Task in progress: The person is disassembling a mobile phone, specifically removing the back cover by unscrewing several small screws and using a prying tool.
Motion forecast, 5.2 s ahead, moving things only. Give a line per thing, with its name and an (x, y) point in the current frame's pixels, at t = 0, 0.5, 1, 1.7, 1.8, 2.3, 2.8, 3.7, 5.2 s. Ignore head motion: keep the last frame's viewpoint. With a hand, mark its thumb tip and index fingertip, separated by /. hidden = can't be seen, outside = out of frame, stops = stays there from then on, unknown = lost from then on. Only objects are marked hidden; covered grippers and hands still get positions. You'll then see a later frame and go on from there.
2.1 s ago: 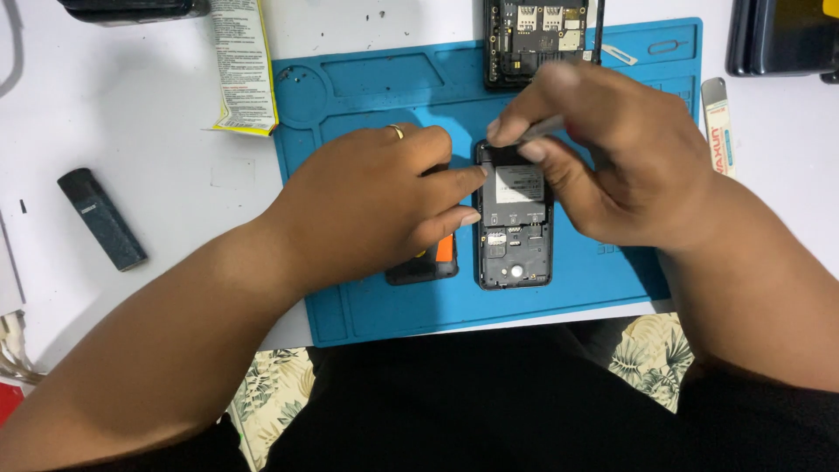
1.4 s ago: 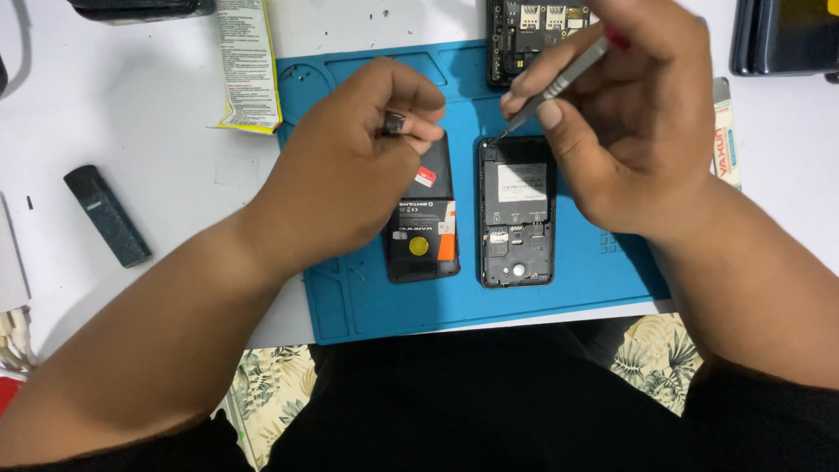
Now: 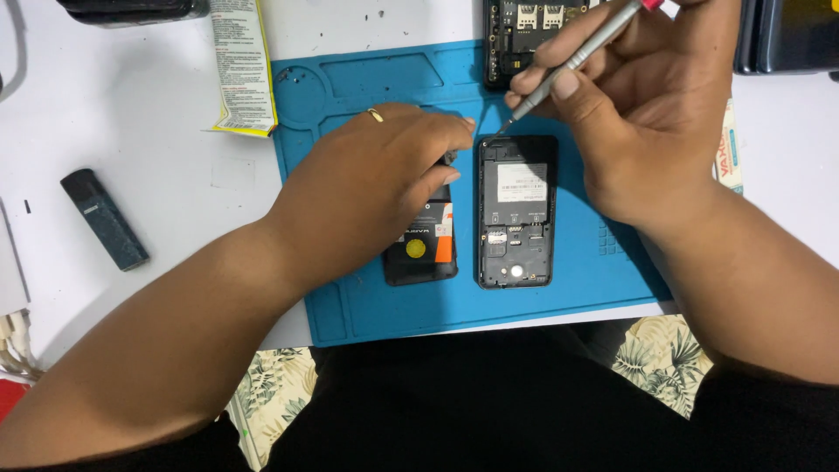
silver precision screwdriver with red cap: (582, 56) (579, 62) (582, 71) (641, 46) (594, 69) (501, 168) (492, 173) (581, 116) (563, 165)
black phone with white label in open battery bay: (515, 210) (514, 210) (516, 209) (514, 211) (513, 209) (510, 217) (523, 233) (526, 225) (527, 226)
left hand: (446, 179)/(461, 152) (456, 183)/(476, 167) (454, 186)/(477, 164) (449, 184)/(475, 156) (444, 175)/(473, 148) (445, 164)/(458, 135) (446, 167)/(462, 131) (468, 174)/(500, 125) (450, 187)/(481, 164)
right hand: (559, 73)/outside (553, 75)/outside (553, 77)/(628, 21) (603, 62)/outside (575, 85)/(574, 23) (518, 165)/(480, 150) (508, 181)/(502, 156) (558, 124)/(561, 111) (532, 194)/(560, 128)

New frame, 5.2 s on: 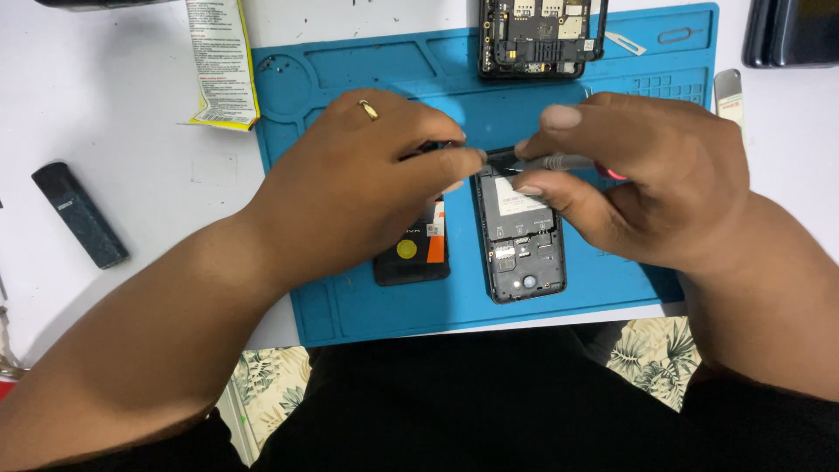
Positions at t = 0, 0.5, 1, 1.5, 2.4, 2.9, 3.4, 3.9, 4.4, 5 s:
silver precision screwdriver with red cap: (557, 163) hidden hidden hidden hidden hidden hidden (528, 178) stops
right hand: (525, 192)/(554, 123) (545, 165)/(484, 183) (520, 167)/(490, 173) (516, 168)/(498, 182) (537, 166)/(504, 183) (530, 168)/(508, 176) (539, 177)/(510, 188) (548, 187)/(525, 159) (551, 202)/(524, 192) (548, 184)/(536, 153)

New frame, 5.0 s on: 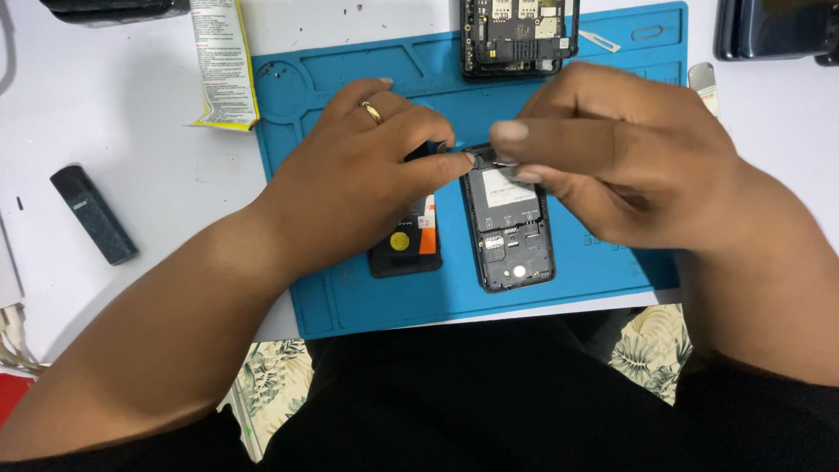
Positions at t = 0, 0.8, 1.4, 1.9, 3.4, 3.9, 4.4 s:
silver precision screwdriver with red cap: (505, 163) (542, 145) (551, 125) (617, 59) hidden hidden (656, 55)
small silver and black speaker module: hidden hidden hidden hidden (498, 156) (483, 152) (476, 148)
left hand: (430, 181)/(462, 157) (433, 187)/(457, 159) (440, 180)/(464, 154) (460, 184)/(464, 148) (490, 165)/(514, 134) (480, 168)/(502, 122) (470, 153)/(495, 128)
right hand: (524, 170)/(507, 139) (536, 159)/(526, 99) (549, 145)/(565, 58) (595, 73)/outside unknown

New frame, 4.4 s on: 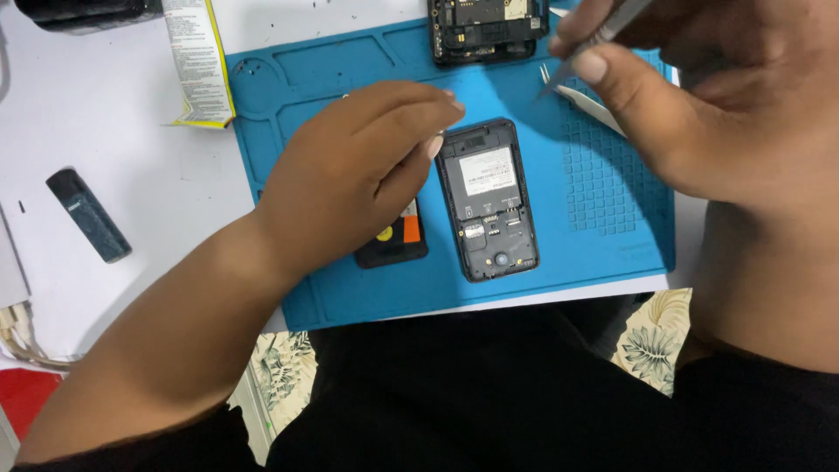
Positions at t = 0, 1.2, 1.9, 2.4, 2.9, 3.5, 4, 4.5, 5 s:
silver precision screwdriver with red cap: (610, 29) hidden hidden hidden hidden (570, 122) (524, 128) hidden hidden
small silver and black speaker module: (438, 135) (408, 122) stops
left hand: (433, 141)/(457, 115) (410, 165)/(426, 143) (422, 181)/(433, 149) (434, 183)/(448, 174) (435, 180)/(448, 171) (419, 147)/(439, 122) (457, 209)/(455, 184) (453, 211)/(460, 181) (450, 210)/(460, 180)
right hand: (585, 52)/outside (520, 131)/(526, 105) (552, 147)/(525, 139) (549, 133)/(534, 102) (560, 116)/(531, 105) (550, 135)/(612, 114) (543, 115)/(620, 118) (583, 118)/(576, 131) (586, 98)/(588, 119)

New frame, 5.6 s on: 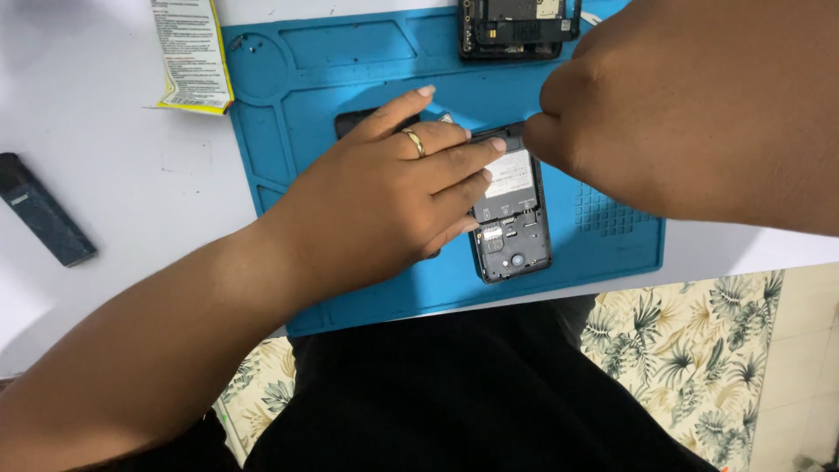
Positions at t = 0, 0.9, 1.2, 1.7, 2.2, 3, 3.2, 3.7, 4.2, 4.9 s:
silver precision screwdriver with red cap: hidden (588, 168) (567, 176) (576, 213) (554, 188) (541, 172) (535, 170) (554, 176) (535, 174) (530, 177)
black phone with white label in open battery bay: (507, 202) (504, 207) (505, 208) (484, 244) (436, 224) (404, 214) (408, 216) (429, 240) stops
left hand: (466, 215)/(482, 179) (496, 279)/(488, 143) (492, 296)/(496, 143) (507, 219)/(525, 157) (458, 172)/(509, 149) (377, 99)/(462, 149) (378, 102)/(466, 150) (414, 146)/(476, 179) (407, 123)/(476, 210) (414, 123)/(472, 211)
right hand: (623, 107)/(594, 120) (576, 192)/(563, 175) (524, 200)/(535, 198) (522, 249)/(531, 231) (527, 217)/(510, 183) (593, 222)/(565, 165) (592, 237)/(563, 173) (559, 212)/(566, 171) (545, 196)/(568, 195) (538, 204)/(550, 196)

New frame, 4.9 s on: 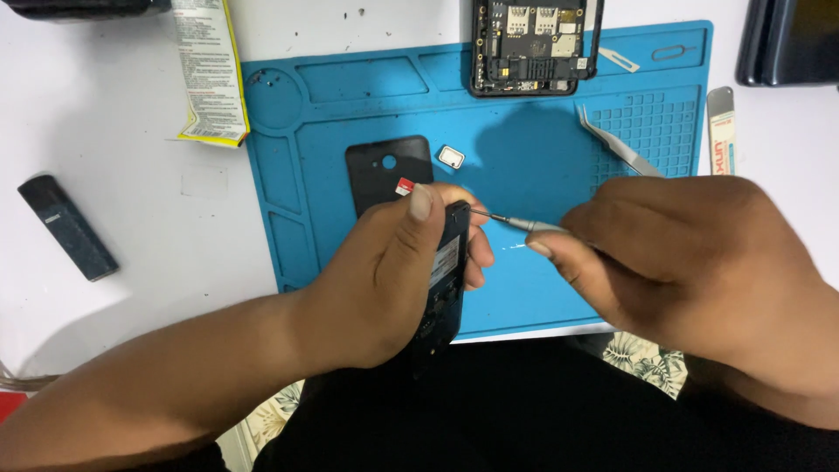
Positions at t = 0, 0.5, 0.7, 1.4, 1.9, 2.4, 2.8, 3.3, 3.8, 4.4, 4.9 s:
silver precision screwdriver with red cap: (543, 228) (540, 233) (537, 233) (550, 233) (559, 234) (548, 229) (544, 231) (525, 228) (531, 234) (534, 232) (560, 235)
left hand: (427, 190)/(484, 259) (434, 197)/(483, 249) (437, 199)/(484, 244) (442, 197)/(488, 239) (440, 198)/(486, 257) (444, 198)/(486, 259) (441, 196)/(486, 250) (442, 199)/(487, 252) (441, 196)/(491, 254) (433, 194)/(495, 248) (423, 192)/(488, 265)
right hand: (550, 256)/(562, 247) (546, 261)/(560, 238) (543, 260)/(560, 231) (545, 246)/(567, 238) (547, 258)/(564, 231) (549, 253)/(587, 248) (553, 255)/(574, 245) (568, 238)/(535, 226) (574, 266)/(543, 249) (585, 277)/(555, 241) (620, 287)/(565, 250)

